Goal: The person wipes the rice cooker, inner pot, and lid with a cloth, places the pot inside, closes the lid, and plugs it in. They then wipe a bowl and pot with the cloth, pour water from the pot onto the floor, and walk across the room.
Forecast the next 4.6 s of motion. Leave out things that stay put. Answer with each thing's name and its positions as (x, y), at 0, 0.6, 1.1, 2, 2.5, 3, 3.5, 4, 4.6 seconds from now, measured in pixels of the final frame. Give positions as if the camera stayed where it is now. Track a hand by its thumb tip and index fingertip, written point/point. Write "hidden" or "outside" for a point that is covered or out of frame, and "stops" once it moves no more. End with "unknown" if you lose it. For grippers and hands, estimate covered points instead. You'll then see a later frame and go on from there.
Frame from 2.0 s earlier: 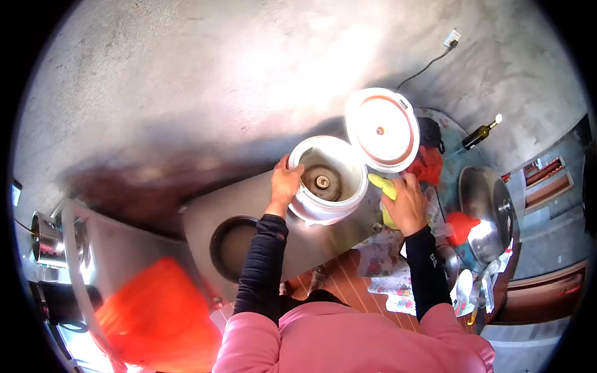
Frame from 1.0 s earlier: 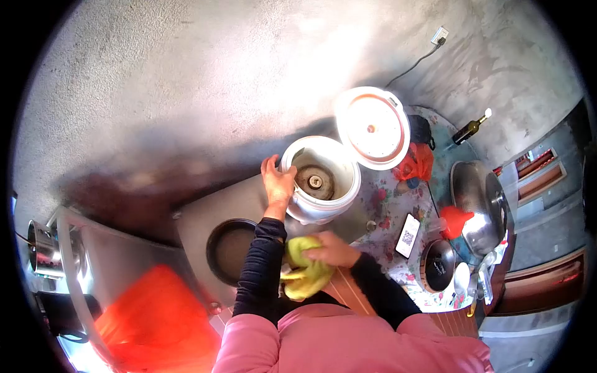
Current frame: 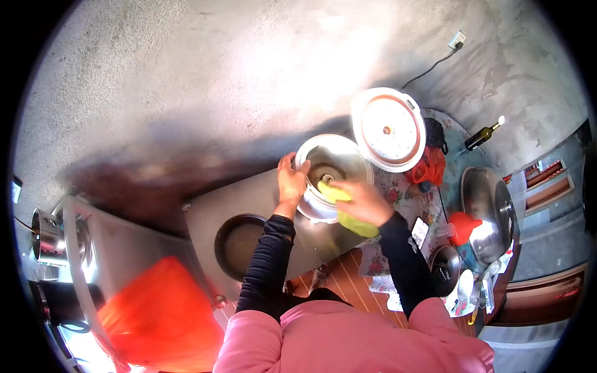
yellow and gray cleaning cloth: (350, 213) (342, 214) (393, 235) (345, 219) (312, 218) (353, 235) (372, 241) (359, 214) (310, 263)
left hand: (306, 162)/(292, 155) (306, 162)/(292, 154) (306, 163)/(296, 157) (305, 162)/(294, 156) (304, 159)/(295, 153) (305, 159)/(295, 153) (305, 159)/(296, 153) (303, 160)/(292, 154) (275, 190)/(265, 178)
right hand: (340, 203)/(335, 185) (338, 210)/(328, 195) (383, 220)/(380, 207) (340, 217)/(352, 214) (307, 210)/(318, 202) (334, 211)/(331, 193) (357, 215)/(355, 201) (350, 214)/(360, 205) (296, 266)/(288, 257)

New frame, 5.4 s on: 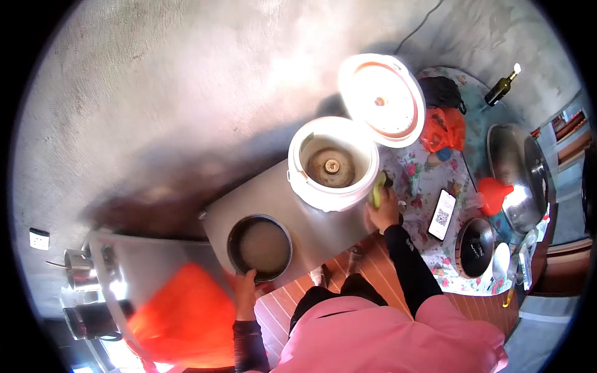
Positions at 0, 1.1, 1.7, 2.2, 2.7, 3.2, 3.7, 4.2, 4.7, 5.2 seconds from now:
dark inner pot with rice: (260, 248) (327, 153) (338, 152) (334, 156) (335, 157) hidden hidden hidden hidden hidden
white and pink hinged rice cooker lid: (382, 101) (382, 101) (382, 101) (382, 101) (382, 101) (336, 145) (334, 153) stops
left hand: (255, 269)/(245, 260) (290, 171)/(294, 172) (306, 154)/(308, 155) (305, 153)/(296, 140) (307, 149)/(299, 136) (273, 139)/(278, 138) (303, 151)/(293, 144) (323, 173)/(295, 142) (327, 162)/(310, 134) (337, 159)/(307, 142)
right hand: (371, 201)/(381, 187) (375, 203)/(386, 187) (375, 203)/(384, 187) (375, 204)/(386, 188) (412, 150)/(434, 129) (351, 188)/(352, 160) (337, 200)/(340, 175) (373, 173)/(372, 150) outside outside

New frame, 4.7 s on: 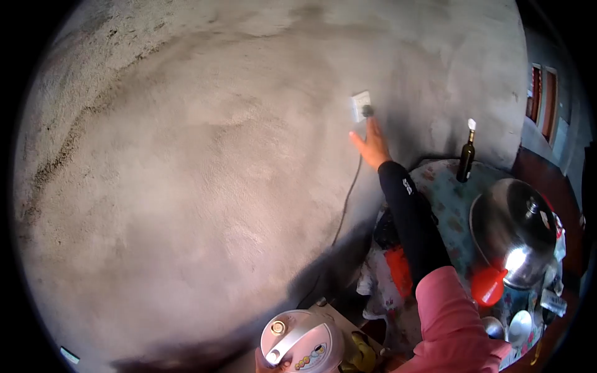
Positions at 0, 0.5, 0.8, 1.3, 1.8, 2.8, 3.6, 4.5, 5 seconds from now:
yellow and gray cleaning cloth: (361, 353) (361, 353) (361, 353) (350, 355) (341, 336) outside (282, 363) (332, 314) (320, 302)
left hand: (283, 360)/(266, 341) (288, 358)/(270, 342) (288, 358)/(269, 342) (286, 362)/(251, 349) (288, 358)/(261, 346) (282, 354)/(267, 342) (257, 356)/(259, 340) (277, 342)/(277, 329) (276, 342)/(278, 329)
right hand: (351, 136)/(371, 119) (348, 113)/(367, 107) (348, 127)/(360, 114) (342, 364)/(344, 352) (343, 352)/(346, 335) outside/(333, 370) outside/(283, 371) (333, 319)/(338, 312) (326, 312)/(327, 307)

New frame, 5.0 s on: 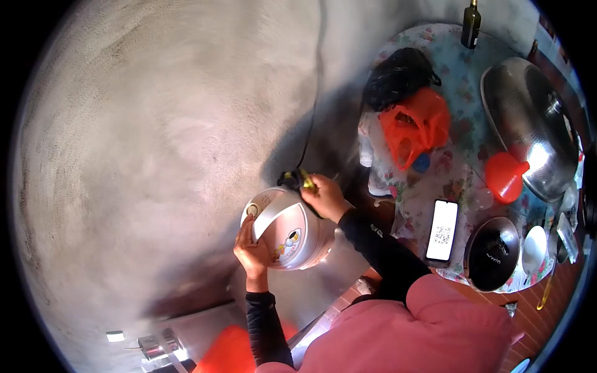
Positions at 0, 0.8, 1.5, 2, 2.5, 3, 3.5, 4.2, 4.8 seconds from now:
yellow and gray cleaning cloth: (297, 180) (258, 192) (279, 176) (232, 232) (239, 189) (285, 199) (223, 260) (238, 213) (244, 213)
left hand: (255, 237)/(253, 221) (257, 238)/(235, 235) (258, 240)/(233, 238) (259, 244)/(243, 245) (257, 246)/(241, 245) (257, 247)/(240, 247) (262, 246)/(251, 242) (258, 246)/(241, 246) (257, 248)/(242, 246)
right hand: (304, 192)/(306, 185) (265, 194)/(272, 187) (281, 179)/(280, 170) (239, 233)/(233, 225) (240, 195)/(241, 184) (275, 202)/(281, 192) (234, 267)/(229, 262) (242, 217)/(237, 206) (248, 214)/(242, 207)

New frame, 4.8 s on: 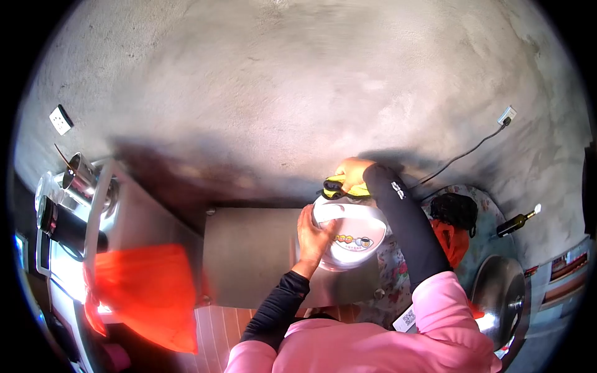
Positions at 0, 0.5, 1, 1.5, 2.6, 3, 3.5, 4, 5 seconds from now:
yellow and gray cleaning cloth: (340, 187) (348, 172) (354, 176) (365, 177) (351, 186) (394, 188) (323, 261) (332, 253) (304, 226)
left hand: (333, 222)/(312, 207) (333, 222)/(312, 207) (331, 222)/(311, 208) (332, 222)/(313, 208) (332, 222)/(311, 208) (330, 223)/(312, 208) (324, 222)/(313, 209) (314, 220)/(312, 209) (311, 226)/(303, 214)
right hand: (346, 192)/(341, 182) (354, 176)/(349, 166) (363, 182)/(361, 171) (363, 184)/(371, 175) (353, 194)/(360, 184) (387, 184)/(396, 181) (327, 269)/(327, 262) (325, 262)/(330, 255) (368, 218)/(383, 213)

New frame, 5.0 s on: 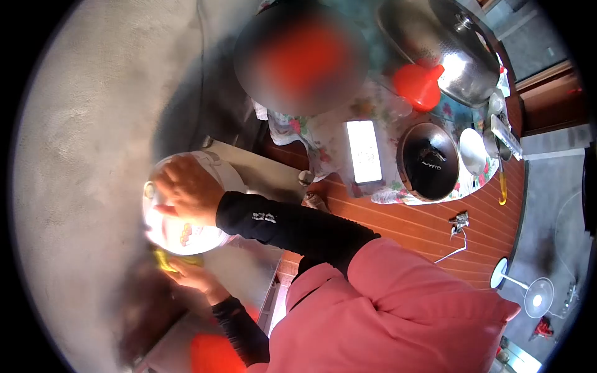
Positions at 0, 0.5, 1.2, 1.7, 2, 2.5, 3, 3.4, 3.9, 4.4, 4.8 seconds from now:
yellow and gray cleaning cloth: (170, 260) (211, 261) (219, 256) (223, 259) (200, 263) (213, 260) (192, 271) (218, 253) (220, 271) (225, 257) (193, 268)
left hand: (168, 258)/(161, 253) (200, 254)/(195, 247) (207, 247)/(201, 240) (203, 249)/(196, 248) (193, 257)/(189, 257) (223, 250)/(204, 258) (198, 267)/(180, 271) (238, 246)/(225, 248) (221, 273)/(207, 270) (204, 248)/(200, 243) (185, 263)/(181, 257)

